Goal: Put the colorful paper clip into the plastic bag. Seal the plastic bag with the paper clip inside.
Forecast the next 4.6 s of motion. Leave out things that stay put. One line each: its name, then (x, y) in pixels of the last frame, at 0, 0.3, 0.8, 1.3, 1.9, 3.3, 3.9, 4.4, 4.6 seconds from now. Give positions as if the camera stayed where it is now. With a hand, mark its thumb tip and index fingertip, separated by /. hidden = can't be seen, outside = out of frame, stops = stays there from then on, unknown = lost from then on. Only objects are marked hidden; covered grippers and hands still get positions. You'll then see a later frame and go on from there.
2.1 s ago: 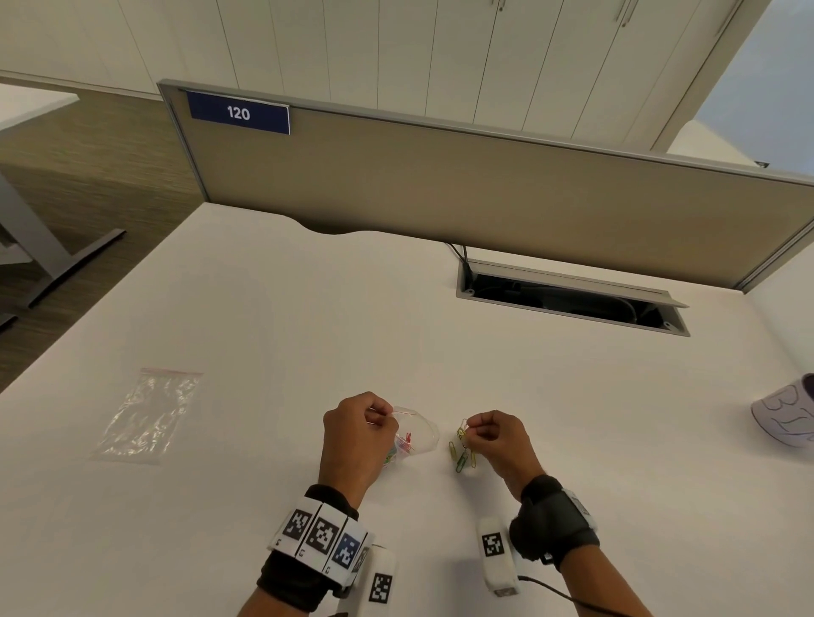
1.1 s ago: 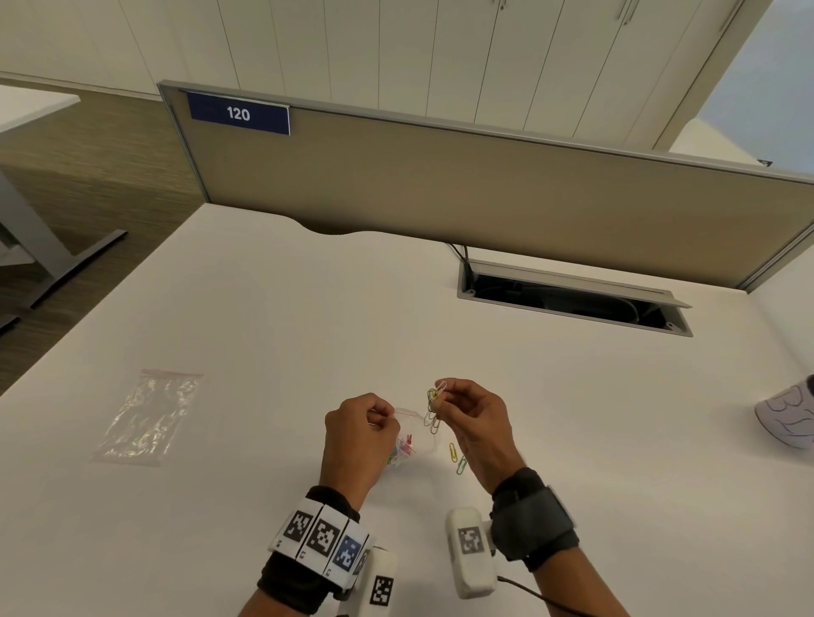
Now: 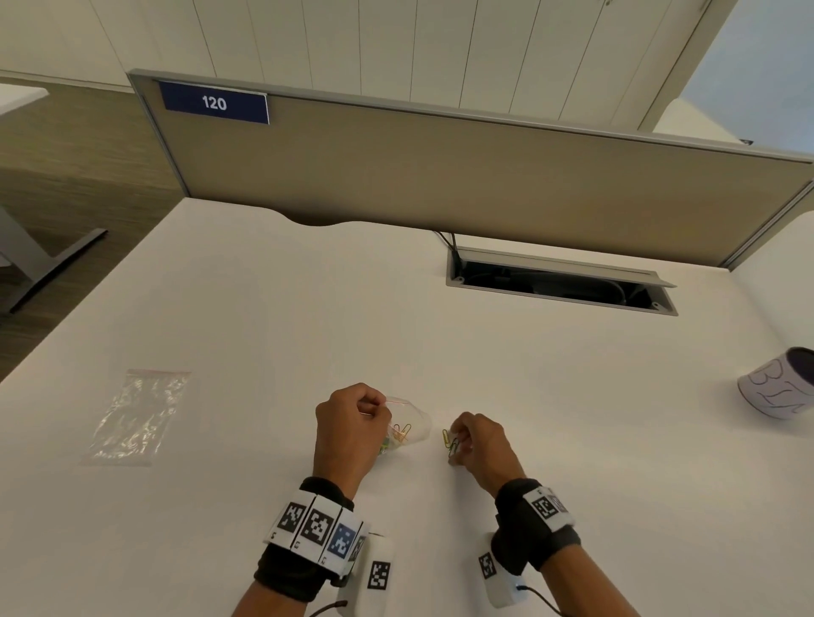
clear zip bag of colorful paper clips: (402, 426) (401, 425) (402, 425) (402, 425) (385, 422) (388, 436) (394, 421) (411, 424) (422, 421)
yellow and green paper clip pair: (449, 441) (453, 447) (447, 444) (430, 416) hidden hidden hidden hidden hidden
left hand: (381, 405)/(386, 403) (379, 406)/(384, 403) (381, 406)/(385, 404) (384, 404)/(386, 401) (366, 395)/(368, 390) (375, 418)/(367, 415) (361, 403)/(350, 395) (419, 410)/(413, 358) (422, 399)/(416, 383)
right hand: (458, 463)/(451, 438) (468, 451)/(447, 436) (460, 442)/(460, 442) (442, 423)/(446, 422) (379, 444)/(388, 430) (433, 402)/(432, 387) (433, 383)/(467, 368) (423, 387)/(456, 373) (428, 387)/(462, 375)

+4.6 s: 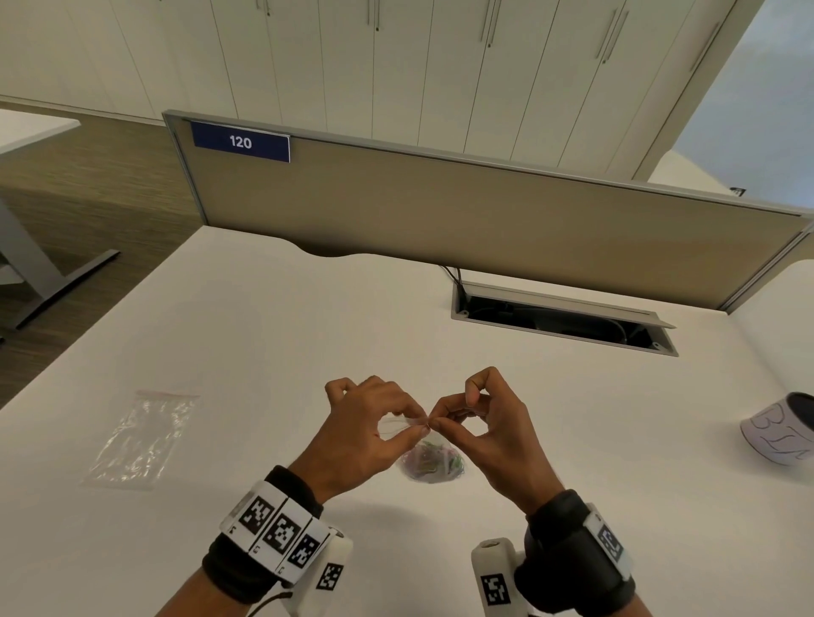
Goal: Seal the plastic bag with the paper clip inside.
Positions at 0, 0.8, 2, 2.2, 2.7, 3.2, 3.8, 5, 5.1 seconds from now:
left hand: (431, 431)/(424, 415) (434, 431)/(429, 422) (426, 432)/(426, 423) (425, 425)/(422, 424) (429, 429)/(429, 425) (420, 421)/(418, 419) (427, 430)/(423, 414) (427, 393)/(416, 386) (434, 405)/(412, 394)
right hand: (436, 419)/(470, 408) (436, 426)/(464, 408) (442, 418)/(472, 412) (445, 416)/(478, 413) (437, 425)/(460, 413) (452, 418)/(480, 417) (450, 420)/(481, 419) (434, 451)/(438, 432) (436, 440)/(436, 430)

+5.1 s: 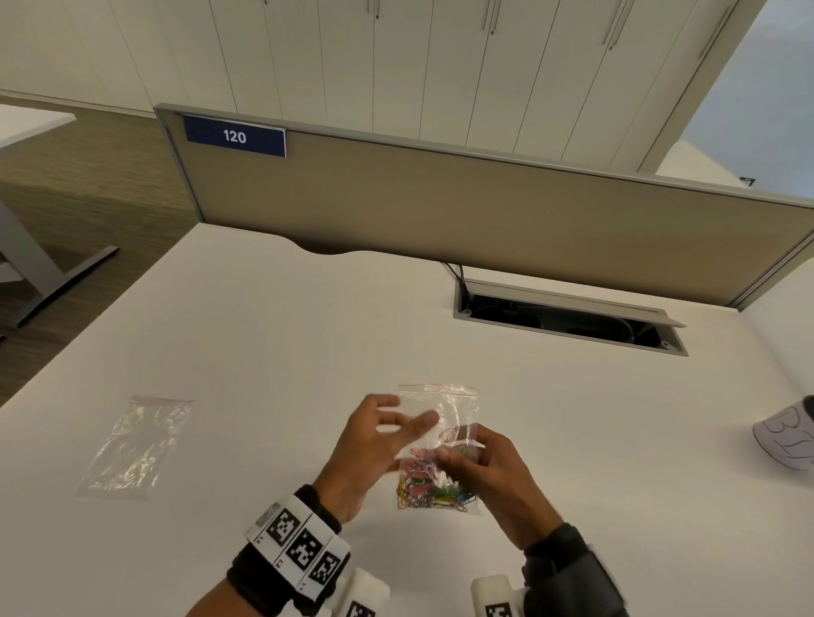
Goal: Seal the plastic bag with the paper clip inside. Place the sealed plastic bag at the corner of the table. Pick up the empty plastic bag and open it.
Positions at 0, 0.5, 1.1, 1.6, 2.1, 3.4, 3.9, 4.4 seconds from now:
clear zip bag of colorful paper clips: (438, 452) (411, 437) hidden hidden hidden (407, 292) stops
left hand: (434, 417)/(412, 403) (415, 458)/(383, 417) unknown
right hand: (437, 453)/(437, 441) (408, 447)/(404, 425) unknown

